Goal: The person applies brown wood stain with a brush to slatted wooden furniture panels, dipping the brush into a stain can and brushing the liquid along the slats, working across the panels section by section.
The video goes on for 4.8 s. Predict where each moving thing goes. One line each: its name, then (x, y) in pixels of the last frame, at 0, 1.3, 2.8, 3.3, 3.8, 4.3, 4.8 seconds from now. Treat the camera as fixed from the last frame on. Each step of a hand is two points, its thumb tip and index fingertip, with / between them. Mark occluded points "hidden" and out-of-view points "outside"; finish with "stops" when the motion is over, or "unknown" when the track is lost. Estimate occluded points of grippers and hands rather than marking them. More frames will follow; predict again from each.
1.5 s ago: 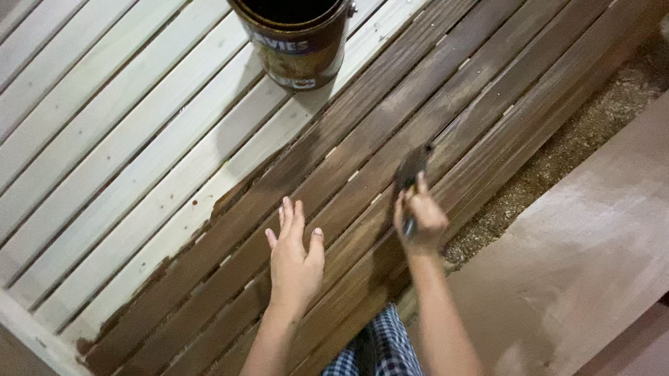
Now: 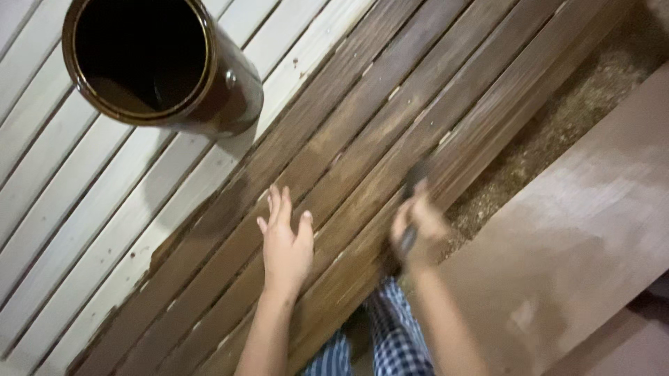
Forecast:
open can of brown wood stain: (165, 65) (165, 65) (172, 70) (187, 61) (164, 108) (35, 271) outside
paintbrush with yellow and black handle: (411, 207) (360, 254) (303, 109) (302, 51) (200, 59) (27, 227) outside
left hand: (306, 214)/(282, 188) (285, 241)/(259, 206) (210, 133)/(203, 125) (210, 95)/(213, 121) (189, 139)/(196, 148) (87, 280)/(97, 272) (26, 348)/(39, 342)
right hand: (411, 199)/(401, 217) (342, 260)/(345, 263) (317, 120)/(329, 94) (331, 47)/(331, 41) (237, 42)/(250, 34) (51, 231)/(60, 211) outside

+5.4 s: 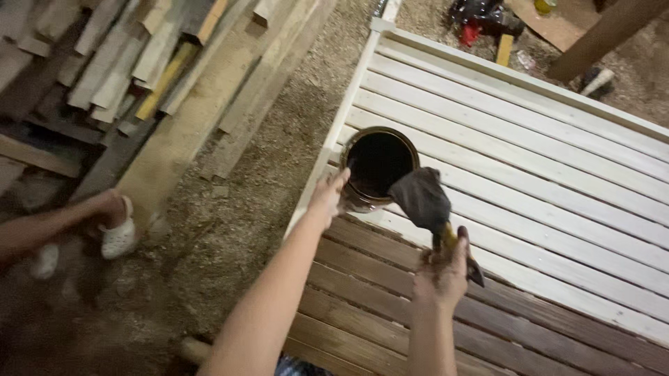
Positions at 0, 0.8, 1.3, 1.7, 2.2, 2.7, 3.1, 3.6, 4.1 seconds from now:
paintbrush with yellow and black handle: (437, 219) (399, 185) (396, 221) (392, 228) (398, 218) (396, 241) (348, 319) outside (232, 363)
left hand: (347, 172)/(327, 174) (327, 179)/(332, 176) (333, 193)/(343, 190) (323, 199)/(334, 196) (332, 200)/(349, 180) (353, 194)/(379, 151) (329, 210)/(367, 195) (289, 266)/(324, 267) (299, 285)/(328, 286)
right hand: (463, 242)/(462, 229) (404, 188)/(411, 194) (400, 231)/(400, 245) (401, 240)/(407, 258) (404, 229)/(414, 232) (402, 250)/(402, 254) (337, 336)/(336, 341) outside outside

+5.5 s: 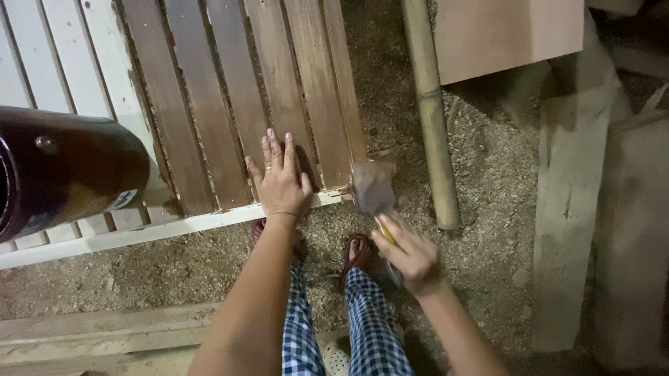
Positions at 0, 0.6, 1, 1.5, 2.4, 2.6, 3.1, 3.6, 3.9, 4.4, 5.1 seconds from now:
paintbrush with yellow and black handle: (380, 214) (383, 227) (381, 231) (384, 239) (380, 209) (378, 224) (368, 204) (367, 208) (371, 209) (302, 242) (349, 239)
left hand: (301, 175)/(286, 133) (302, 174)/(287, 133) (303, 174)/(288, 132) (303, 170)/(287, 129) (305, 170)/(289, 130) (303, 170)/(289, 130) (303, 169)/(290, 131) (305, 164)/(292, 134) (280, 185)/(254, 158) (219, 204)/(192, 179) (234, 190)/(208, 161)
right hand: (383, 244)/(380, 238) (383, 235)/(378, 231) (381, 246)/(376, 240) (380, 264)/(378, 258) (380, 232)/(378, 228) (379, 250)/(375, 245) (373, 220)/(366, 210) (356, 220)/(365, 205) (366, 217)/(375, 200) (304, 251)/(311, 240) (333, 247)/(336, 239)

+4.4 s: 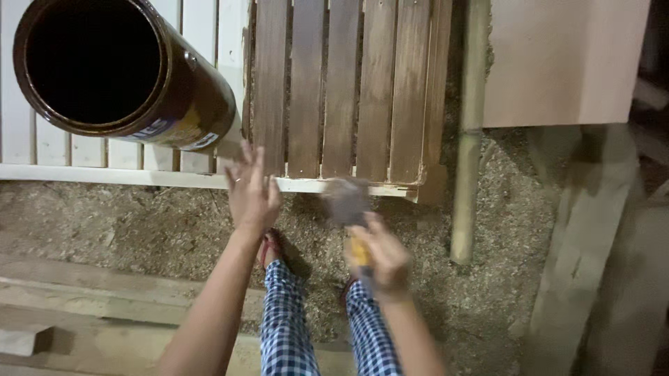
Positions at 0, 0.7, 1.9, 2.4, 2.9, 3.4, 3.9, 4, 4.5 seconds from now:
open can of brown wood stain: (123, 71) (123, 71) (134, 67) (132, 48) (115, 56) stops
paintbrush with yellow and black handle: (354, 228) (402, 235) (280, 222) (303, 223) (313, 229) (204, 221) (448, 239) (454, 229) (208, 201)
left hand: (271, 176)/(255, 145) (288, 167)/(272, 133) (212, 154)/(131, 125) (192, 138)/(130, 85) (169, 173)/(140, 145) (140, 188)/(121, 162) (183, 205)/(165, 177) (189, 207)/(170, 179) (143, 205)/(118, 178)
right hand: (354, 237)/(363, 228) (385, 239)/(387, 233) (268, 234)/(282, 226) (291, 226)/(298, 224) (302, 234)/(309, 231) (206, 228)/(212, 226) (443, 233)/(453, 244) (442, 227)/(445, 233) (208, 208)/(216, 206)

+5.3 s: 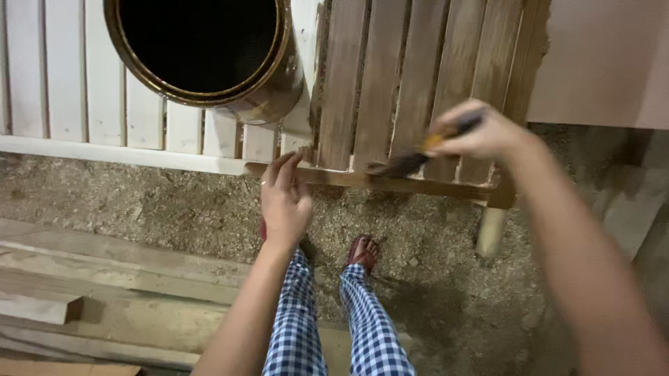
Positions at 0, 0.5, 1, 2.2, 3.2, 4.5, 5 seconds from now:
paintbrush with yellow and black handle: (426, 148) (419, 157) (487, 151) (496, 160) (460, 175) (362, 152) (383, 161)
left hand: (299, 179)/(299, 154) (289, 177)/(285, 152) (315, 180)/(314, 156) (342, 130)/(346, 108) (341, 145)/(340, 126) (251, 190)/(245, 164) (253, 189)/(249, 164)
right hand: (433, 155)/(433, 147) (414, 154)/(411, 140) (486, 156)/(487, 150) (499, 150)/(502, 142) (468, 177)/(462, 172) (354, 147)/(359, 141) (382, 165)/(374, 158)

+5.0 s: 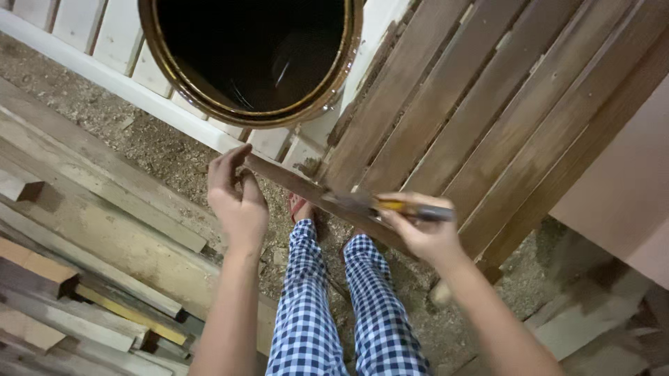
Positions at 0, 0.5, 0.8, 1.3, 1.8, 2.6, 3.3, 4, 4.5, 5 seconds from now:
open can of brown wood stain: (251, 56) (251, 56) (266, 43) (276, 5) outside outside stops
paintbrush with yellow and black handle: (383, 206) (327, 166) (409, 197) (326, 178) (279, 143) (230, 116) (454, 251) (505, 265) (486, 247) (488, 243)
left hand: (245, 177)/(250, 150) (238, 165)/(235, 138) (310, 130)/(279, 101) (280, 106)/(260, 68) (265, 92)/(253, 43) (152, 78)/(152, 49) (213, 117)/(214, 88) (306, 177)/(315, 143) (337, 183)/(340, 144) (348, 186)/(349, 150)
right hand: (380, 209)/(375, 199) (334, 172)/(334, 164) (409, 199)/(410, 188) (337, 188)/(337, 174) (275, 159)/(284, 143) (242, 123)/(247, 123) (458, 253)/(463, 246) (505, 269)/(502, 258) (492, 243)/(492, 236) (493, 240)/(494, 235)

